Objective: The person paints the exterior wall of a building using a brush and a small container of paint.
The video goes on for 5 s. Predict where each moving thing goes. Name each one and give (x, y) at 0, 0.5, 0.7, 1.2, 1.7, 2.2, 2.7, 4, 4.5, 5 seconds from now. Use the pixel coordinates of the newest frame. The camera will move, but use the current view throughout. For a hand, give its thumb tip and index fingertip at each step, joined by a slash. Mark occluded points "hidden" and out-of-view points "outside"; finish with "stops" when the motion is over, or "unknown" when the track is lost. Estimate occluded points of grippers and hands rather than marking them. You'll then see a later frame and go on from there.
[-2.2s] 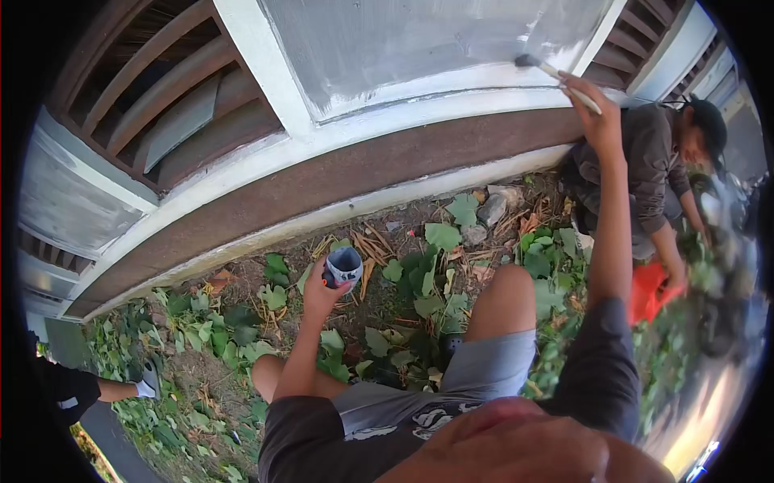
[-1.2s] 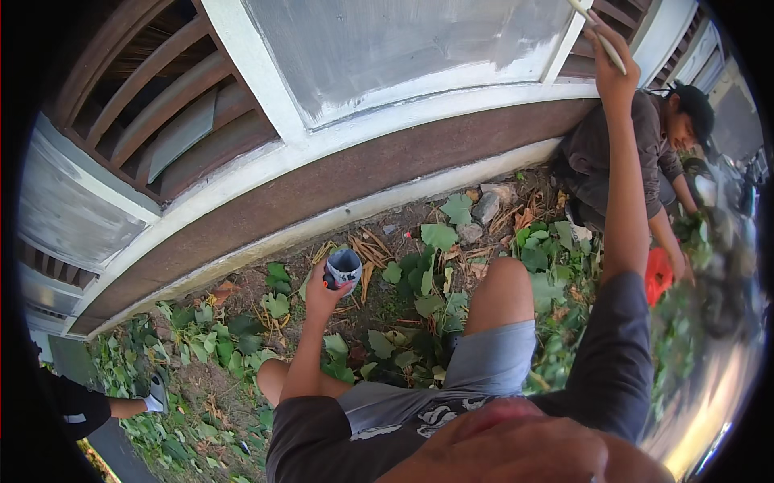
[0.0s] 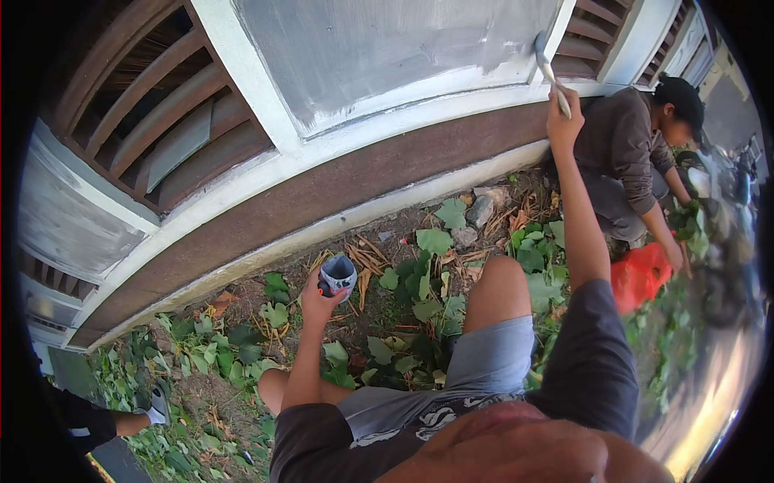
paintbrush with cream handle: (550, 75) (597, 19) (599, 12) (536, 87) (497, 89) (523, 73) (520, 66) (503, 94) (524, 81) (549, 90)
right hand: (553, 90)/(558, 85) (595, 22)/(600, 19) (597, 13)/(600, 9) (538, 96)/(543, 94) (514, 103)/(515, 98) (525, 86)/(528, 83) (537, 79)/(537, 74) (510, 111)/(511, 102) (525, 96)/(528, 88) (551, 101)/(553, 98)

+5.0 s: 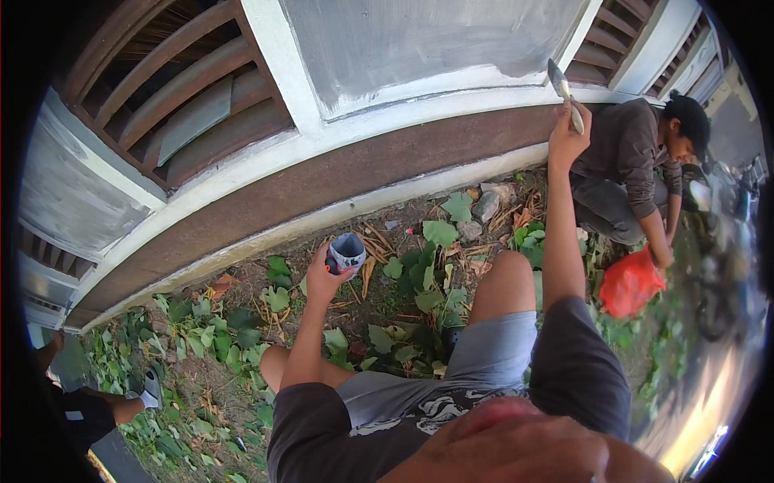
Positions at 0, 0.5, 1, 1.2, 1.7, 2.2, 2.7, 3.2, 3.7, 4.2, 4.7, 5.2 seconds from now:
small cup of gray paint: (346, 252) (353, 252) (356, 249) (359, 243) (362, 245) (342, 244) (341, 245) (357, 244) (365, 244) (370, 243) stops
paintbrush with cream handle: (565, 94) (400, 121) (508, 104) (407, 122) (417, 151) (408, 188) (399, 197) (382, 227) (383, 229) (387, 228) stops
left hand: (354, 270)/(333, 242) (360, 270)/(339, 241) (367, 266)/(341, 236) (369, 262)/(341, 232) (371, 265)/(346, 233) (355, 262)/(325, 235) (352, 263)/(324, 235) (360, 260)/(340, 234) (369, 261)/(349, 233) (374, 261)/(354, 234) (375, 261)/(353, 231) (379, 262)/(361, 233)
right hand: (567, 104)/(568, 101) (415, 137)/(415, 130) (509, 108)/(516, 107) (422, 136)/(426, 129) (439, 159)/(442, 151) (431, 181)/(432, 172) (420, 189)/(420, 184) (386, 219)/(386, 215) (377, 235)/(376, 230) (382, 231)/(382, 227) stops

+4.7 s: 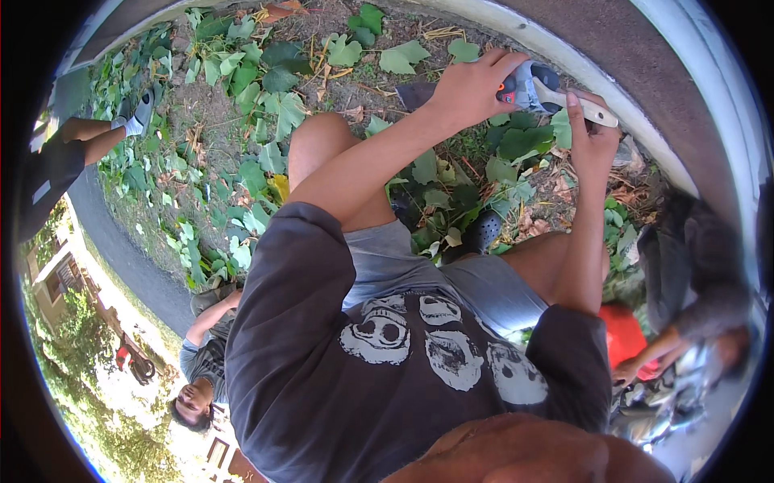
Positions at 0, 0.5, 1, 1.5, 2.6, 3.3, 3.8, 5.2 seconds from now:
small cup of gray paint: (530, 88) (534, 95) (531, 95) (525, 93) (507, 81) (508, 75) (507, 84) (512, 91)
paintbrush with cream handle: (573, 104) (573, 107) (570, 105) (569, 105) (589, 99) (600, 96) (593, 107) (596, 113)
left hand: (514, 109)/(525, 60) (517, 113)/(531, 70) (516, 113)/(528, 68) (510, 116)/(520, 69) (495, 100)/(503, 57) (495, 97)/(499, 50) (500, 105)/(510, 57) (500, 110)/(513, 68)
right hand: (570, 98)/(570, 91) (568, 100)/(569, 94) (566, 97)/(568, 96) (567, 99)/(567, 97) (623, 105)/(620, 106) (645, 122)/(638, 110) (641, 122)/(632, 113) (637, 126)/(633, 121)

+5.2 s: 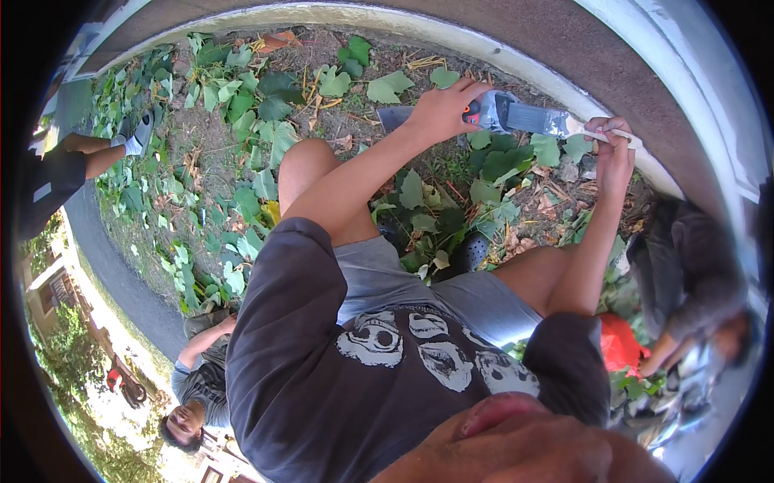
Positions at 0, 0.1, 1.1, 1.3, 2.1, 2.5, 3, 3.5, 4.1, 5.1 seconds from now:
paintbrush with cream handle: (568, 124) (573, 125) (697, 153) (671, 159) (679, 62) (667, 47) (733, 209) (621, 25) (710, 117) (649, 69)
right hand: (609, 132)/(605, 127) (613, 132)/(610, 127) (710, 164)/(702, 158) (683, 147)/(681, 155) (704, 111)/(695, 87) (688, 89)/(685, 70) (725, 225)/(726, 218) (622, 74)/(633, 56) (698, 128)/(705, 126) (653, 106)/(660, 95)

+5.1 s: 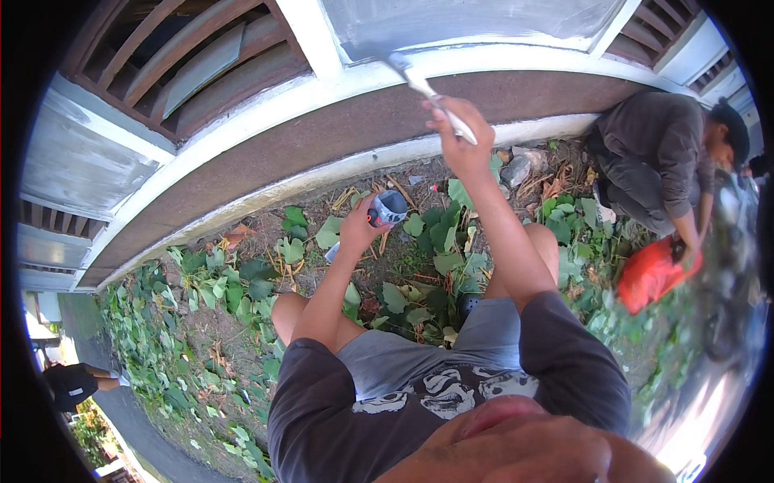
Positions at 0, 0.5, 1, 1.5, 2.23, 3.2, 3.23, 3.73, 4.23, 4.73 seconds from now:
small cup of gray paint: (387, 209) (377, 214) (382, 212) (381, 210) (381, 212) (422, 236) (420, 234) (387, 196) (380, 190) (354, 181)
paintbrush with cream handle: (423, 88) (597, 79) (515, 57) (508, 70) (564, 71) (392, 205) (389, 206) (344, 194) (336, 189) (313, 185)
scraper with black and orange handle: (333, 252) (333, 252) hidden hidden hidden hidden hidden hidden hidden (444, 253)
left hand: (391, 228)/(377, 196) (383, 232)/(369, 201) (385, 229)/(372, 198) (381, 228)/(369, 198) (384, 229)/(371, 198) (420, 263)/(415, 214) (418, 259)/(412, 210) (400, 220)/(366, 186) (394, 215)/(360, 179) (370, 200)/(336, 173)
right hand: (448, 106)/(446, 93) (598, 92)/(602, 85) (533, 76)/(534, 64) (527, 88)/(529, 78) (580, 91)/(577, 84) (395, 197)/(387, 188) (414, 180)/(407, 174) (381, 251)/(384, 229) (386, 261)/(387, 243) (447, 235)/(445, 238)

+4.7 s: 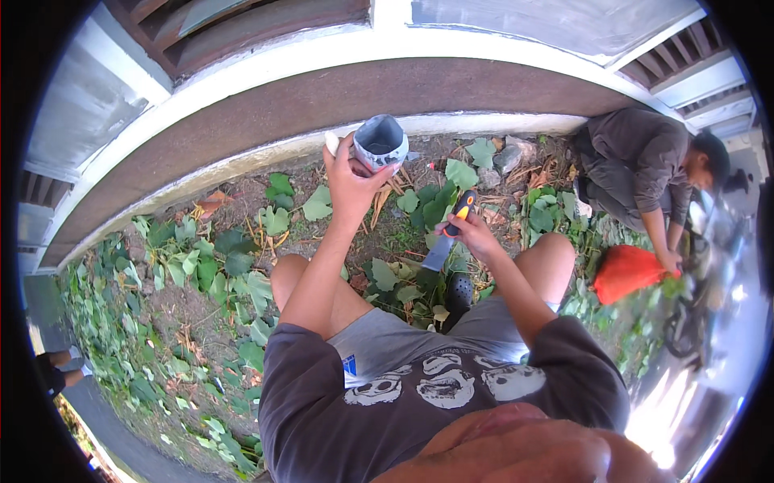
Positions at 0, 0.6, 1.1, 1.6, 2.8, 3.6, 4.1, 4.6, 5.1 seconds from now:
small cup of gray paint: (380, 144) (381, 157) (391, 159) (395, 161) (410, 170) (438, 192) (437, 199) (440, 198) (442, 207)
paintbrush with cream handle: (333, 144) (335, 152) (346, 153) (352, 154) (374, 154) (410, 167) (410, 176) (412, 172) (414, 181)
scraper with black and orange handle: (451, 229) (632, 107) (638, 67) (639, 58) (637, 67) (469, 161) (437, 165) (434, 157) (430, 166)
left hand: (395, 166)/(360, 133) (394, 178)/(364, 145) (401, 180)/(371, 146) (404, 183)/(376, 148) (415, 189)/(395, 150) (432, 217)/(430, 174) (429, 224)/(430, 181) (429, 227)/(434, 180) (429, 236)/(437, 188)
right hand: (454, 212)/(450, 214) (627, 100)/(624, 103) (649, 58)/(653, 63) (645, 50)/(649, 54) (636, 63)/(643, 67) (468, 166)/(464, 149) (449, 174)/(435, 161) (438, 171)/(428, 156) (434, 175)/(418, 161)

